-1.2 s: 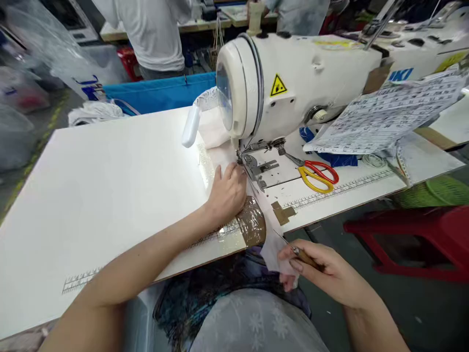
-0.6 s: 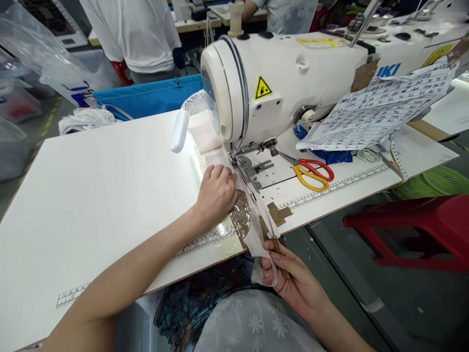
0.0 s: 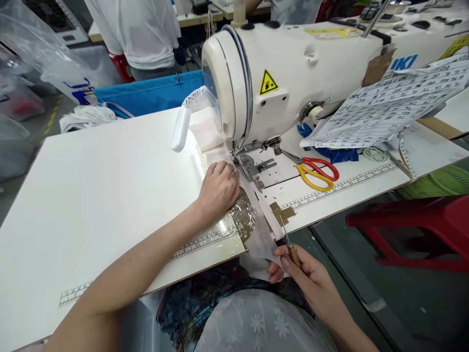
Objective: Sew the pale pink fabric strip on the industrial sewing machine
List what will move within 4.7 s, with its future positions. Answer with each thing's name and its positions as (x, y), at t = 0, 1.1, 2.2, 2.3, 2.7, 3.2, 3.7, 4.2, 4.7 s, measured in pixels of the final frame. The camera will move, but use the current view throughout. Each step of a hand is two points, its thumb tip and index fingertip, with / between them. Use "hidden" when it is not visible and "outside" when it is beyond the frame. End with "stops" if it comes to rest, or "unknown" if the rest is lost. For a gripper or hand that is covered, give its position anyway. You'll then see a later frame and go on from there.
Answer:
pale pink fabric piece: (259, 235) (253, 219) (264, 263) (266, 264) (255, 210) (249, 199) (247, 199) (250, 204) (257, 207)
wooden-handled awl: (291, 251) (286, 248) (310, 270) (288, 249) (260, 194) (253, 186) (252, 185) (252, 186) (260, 197)
left hand: (240, 180)/(238, 177) (245, 191)/(247, 182) (236, 172)/(237, 174) (237, 172)/(236, 173) (234, 171)/(235, 175) (236, 172)/(237, 174) (236, 171)/(235, 173) (239, 171)/(238, 173) (242, 178)/(243, 178)
right hand: (281, 255)/(273, 256) (275, 251)/(268, 253) (290, 274)/(267, 258) (283, 253)/(262, 240) (264, 198)/(257, 190) (258, 194)/(252, 186) (257, 193)/(251, 184) (257, 191)/(251, 183) (267, 203)/(260, 195)

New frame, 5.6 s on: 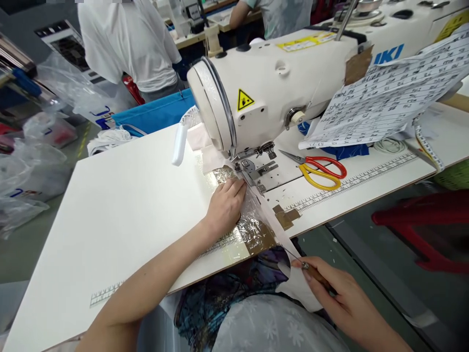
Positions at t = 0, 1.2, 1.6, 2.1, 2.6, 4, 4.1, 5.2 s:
pale pink fabric piece: (265, 221) (270, 230) (266, 230) (260, 225) (254, 222) (251, 215) (252, 216) (242, 207)
wooden-handled awl: (311, 271) (291, 238) (284, 228) (275, 216) (266, 207) (280, 213) (276, 206) (259, 193)
left hand: (235, 199)/(249, 186) (241, 194)/(246, 181) (237, 191)/(246, 183) (236, 191)/(243, 180) (238, 193)/(245, 185) (236, 174)/(235, 180) stops
right hand: (306, 272)/(292, 267) (287, 240)/(277, 235) (281, 229)/(273, 227) (276, 220)/(268, 218) (268, 211)/(259, 207) (282, 221)/(271, 222) (277, 210)/(267, 210) (258, 192)/(254, 188)

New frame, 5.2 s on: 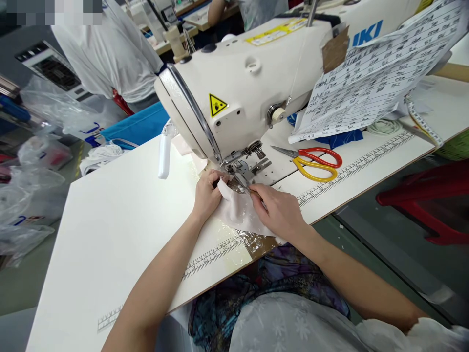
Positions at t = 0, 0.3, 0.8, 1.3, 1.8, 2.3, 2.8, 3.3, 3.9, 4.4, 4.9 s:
pale pink fabric piece: (239, 210) (238, 210) (239, 210) (238, 208) (239, 211) (258, 230) (260, 229) (258, 226) (256, 222) (250, 215) (240, 212)
wooden-handled awl: (254, 194) (253, 193) (250, 191) (249, 191) (252, 196) (292, 244) (294, 244) (287, 236) (279, 232) (268, 224) (261, 216)
left hand: (227, 177)/(229, 182) (227, 177)/(229, 181) (231, 177)/(229, 181) (228, 178)/(226, 182) (225, 184)/(236, 183) (234, 195)/(241, 184) (234, 199)/(241, 183) (236, 199)/(242, 181) (242, 205)/(245, 188) (240, 204)/(241, 185) (227, 192)/(233, 178)
right hand: (253, 193)/(250, 189) (252, 193)/(250, 188) (250, 192)/(249, 189) (251, 192)/(248, 188) (259, 200)/(254, 192) (300, 249)/(283, 242) (297, 248)/(279, 233) (294, 240)/(278, 228) (287, 236)/(273, 223) (275, 228)/(263, 216) (265, 221)/(255, 211)

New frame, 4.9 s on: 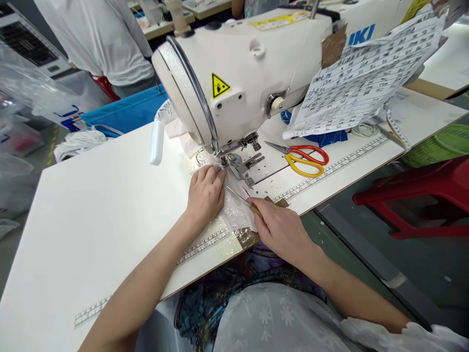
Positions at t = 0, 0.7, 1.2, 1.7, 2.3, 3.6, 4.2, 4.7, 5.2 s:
pale pink fabric piece: (233, 203) (244, 199) (210, 168) (205, 166) (202, 158) (199, 151) (199, 147) (199, 150) (196, 150)
wooden-handled awl: (254, 207) (271, 211) (283, 208) (283, 207) (282, 206) (234, 192) (267, 204) (280, 248) (274, 256)
long pale pink elastic tape: hidden (265, 217) (265, 217) (265, 217) (265, 217) (265, 217) (265, 217) (265, 217) (265, 239)
left hand: (220, 184)/(227, 171) (238, 194)/(238, 182) (239, 195)/(239, 182) (239, 197)/(240, 184) (237, 193)/(238, 179) (228, 188)/(229, 175) (223, 182)/(225, 171) (222, 189)/(226, 180) (264, 263)/(262, 251)
right hand: (257, 212)/(247, 202) (271, 214)/(262, 205) (280, 210)/(272, 202) (280, 210)/(273, 202) (276, 210)/(272, 198) (237, 199)/(233, 190) (266, 211)/(255, 193) (276, 248)/(267, 245) (269, 255)/(259, 253)

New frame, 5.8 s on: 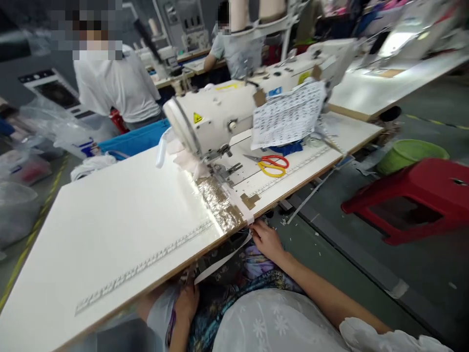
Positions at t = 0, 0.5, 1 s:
long pale pink elastic tape: (221, 262) (235, 276) (238, 277)
right hand: (254, 232)/(246, 228) (257, 231)/(249, 227) (262, 239)/(250, 231)

